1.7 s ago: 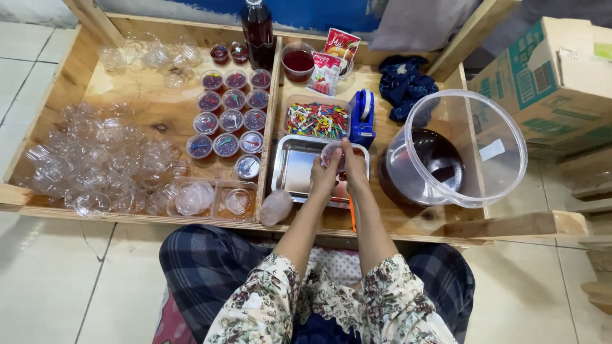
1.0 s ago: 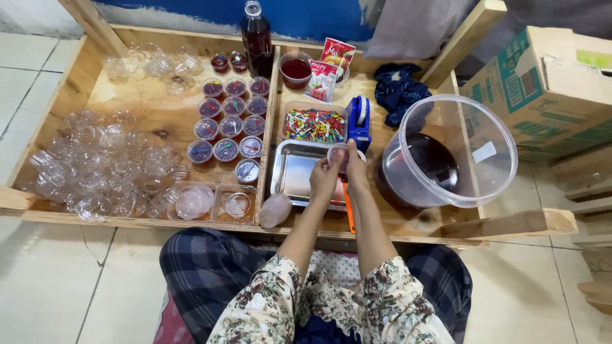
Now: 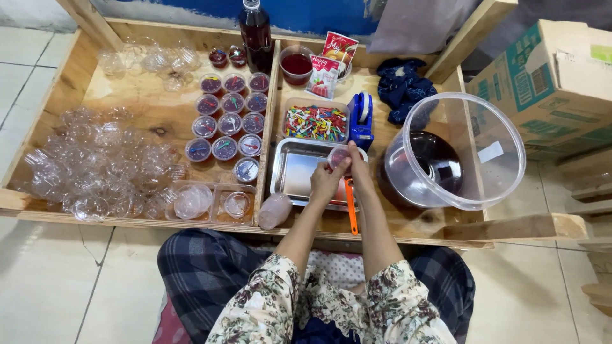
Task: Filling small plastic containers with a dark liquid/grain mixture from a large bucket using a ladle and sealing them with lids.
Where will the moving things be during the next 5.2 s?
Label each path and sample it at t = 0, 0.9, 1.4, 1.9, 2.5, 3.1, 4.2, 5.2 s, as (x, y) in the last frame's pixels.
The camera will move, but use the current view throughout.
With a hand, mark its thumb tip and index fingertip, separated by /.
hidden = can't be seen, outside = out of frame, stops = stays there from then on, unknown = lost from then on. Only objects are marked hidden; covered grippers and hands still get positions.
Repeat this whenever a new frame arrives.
filled small plastic cup with lid: (339, 159) (335, 156) (329, 156) (314, 153) (303, 158) (302, 156) (237, 172) (221, 171)
tiny red plastic spoon: hidden hidden hidden hidden hidden (324, 126) (238, 169) (223, 171)
left hand: (350, 162)/(333, 168) (342, 161)/(334, 174) (333, 158)/(329, 171) (315, 153)/(313, 165) (303, 159)/(302, 169) (302, 157)/(300, 165) (234, 170)/(234, 173) (222, 182)/(210, 175)
right hand: (350, 139)/(346, 156) (344, 144)/(340, 160) (337, 147)/(336, 162) (331, 133)/(327, 143) (328, 148)/(324, 146) (323, 136)/(322, 127) (246, 167)/(243, 157) (238, 169)/(235, 161)

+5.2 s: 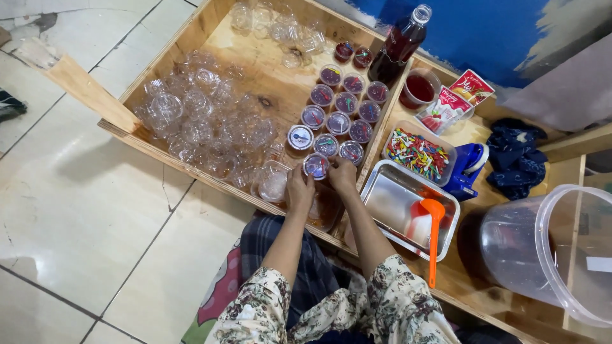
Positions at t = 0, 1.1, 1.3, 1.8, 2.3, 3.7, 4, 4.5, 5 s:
small clear plastic cup without lid: hidden hidden hidden hidden hidden hidden hidden (391, 234) (436, 227)
orange plastic ladle: (434, 235) (434, 235) (434, 235) (434, 235) (434, 235) (434, 235) (434, 235) (434, 235) (446, 228)
stack of clear plastic cups: (355, 232) (355, 232) (355, 232) (355, 232) (355, 232) (361, 229) (361, 232) (366, 235) (374, 235)
left hand: (312, 177)/(302, 165) (312, 176)/(300, 162) (313, 178)/(301, 164) (313, 177)/(302, 164) (314, 177)/(303, 161) (359, 220)/(367, 213) (359, 217)/(370, 210) (367, 219)/(372, 208) (444, 250)/(428, 206)
right hand: (328, 168)/(328, 159) (327, 163)/(321, 160) (327, 160)/(322, 155) (328, 160)/(322, 154) (325, 163)/(323, 153) (348, 249)/(356, 229) (355, 246)/(365, 227) (407, 239)/(410, 222) (454, 241)/(443, 230)

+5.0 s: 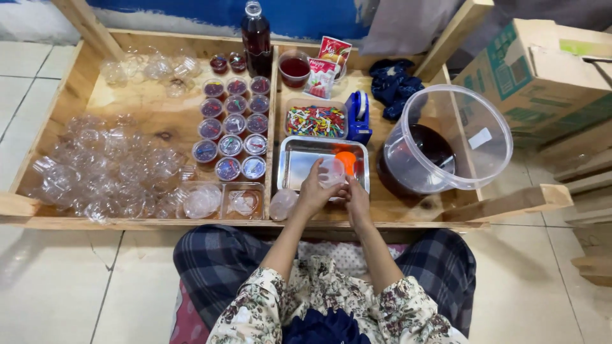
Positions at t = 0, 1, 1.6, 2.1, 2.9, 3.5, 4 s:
small clear plastic cup without lid: (331, 173) (331, 155) (332, 160) (333, 161) (332, 165) stops
orange plastic ladle: (349, 172) (452, 125) (404, 146) (418, 166) (426, 176) (416, 149) (409, 141)
left hand: (343, 187)/(320, 159) (342, 167)/(321, 144) (342, 171)/(322, 150) (344, 171)/(322, 152) (343, 175)/(322, 156) stops
right hand: (353, 178)/(346, 175) (473, 152)/(470, 147) (417, 151)/(416, 148) (436, 160)/(430, 160) (429, 158)/(430, 164) (431, 142)/(429, 144) (422, 142)/(420, 143)

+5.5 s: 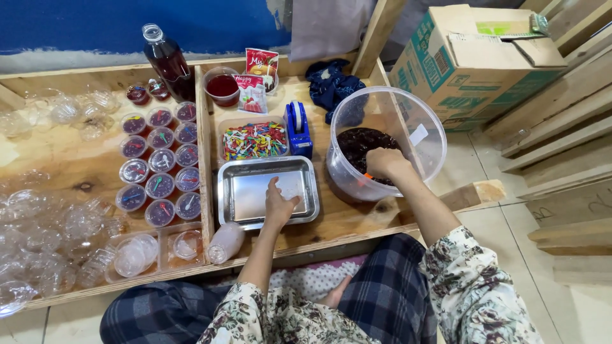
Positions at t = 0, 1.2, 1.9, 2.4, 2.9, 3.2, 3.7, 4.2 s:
orange plastic ladle: (368, 176) (352, 146) (368, 173) (363, 171) (358, 168) (351, 148) (362, 159) (376, 152)
right hand: (379, 168)/(376, 171) (365, 141)/(365, 142) (365, 162)/(366, 166) (376, 138)/(376, 138) (367, 167)/(364, 169) (365, 143)/(363, 146) (377, 159)/(377, 161) (391, 148)/(391, 148)

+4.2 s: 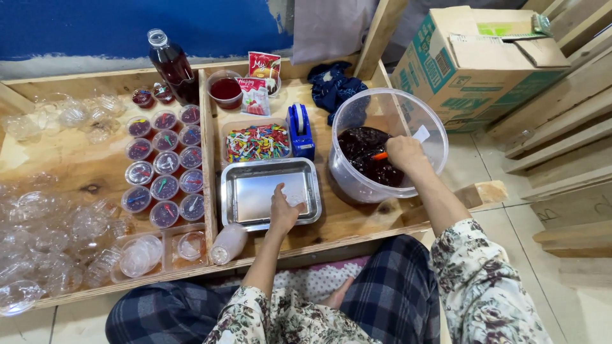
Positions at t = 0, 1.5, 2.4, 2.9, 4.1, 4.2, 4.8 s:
small clear plastic cup without lid: (293, 195) (297, 194) (292, 196) (296, 197) (309, 182) (311, 180) (325, 156)
orange plastic ladle: (380, 156) (370, 152) (373, 143) (365, 181) (388, 145) stops
left hand: (304, 204)/(281, 185) (308, 205)/(284, 186) (302, 206)/(280, 186) (307, 207)/(284, 187) (320, 194)/(297, 171) (323, 192)/(299, 169) (336, 168)/(314, 142)
right hand: (395, 152)/(394, 151) (377, 153)/(377, 154) (385, 144)/(383, 146) (373, 177)/(373, 181) (418, 144)/(409, 147) (422, 144)/(412, 147) (440, 153)/(425, 156)

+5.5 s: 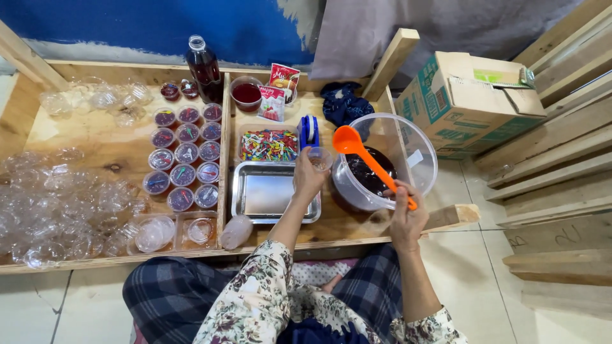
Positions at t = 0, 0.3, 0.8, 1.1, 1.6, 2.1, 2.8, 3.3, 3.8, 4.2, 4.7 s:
small clear plastic cup without lid: (319, 160) (311, 167) (305, 175) (306, 173) (305, 172) (305, 169) (306, 171) (316, 167) (311, 169) (310, 170) (308, 175)
orange plastic ladle: (371, 162) (378, 167) (382, 172) (389, 163) (336, 174) (355, 166) (381, 175) (396, 168) (337, 173) (384, 159) (375, 177)
left hand: (330, 172)/(310, 147) (323, 178)/(301, 153) (315, 184)/(296, 160) (318, 184)/(298, 159) (315, 181)/(297, 156) (315, 180)/(296, 155) (317, 183)/(299, 157) (325, 179)/(308, 153) (320, 181)/(302, 155) stops
right hand: (400, 188)/(393, 181) (394, 170)/(391, 170) (415, 172)/(405, 173) (435, 169)/(423, 169) (362, 188)/(355, 184) (387, 187)/(379, 183) (402, 170)/(399, 173) (446, 172)/(432, 173) (358, 192)/(353, 187) (428, 175)/(416, 171) (388, 173)/(386, 174)

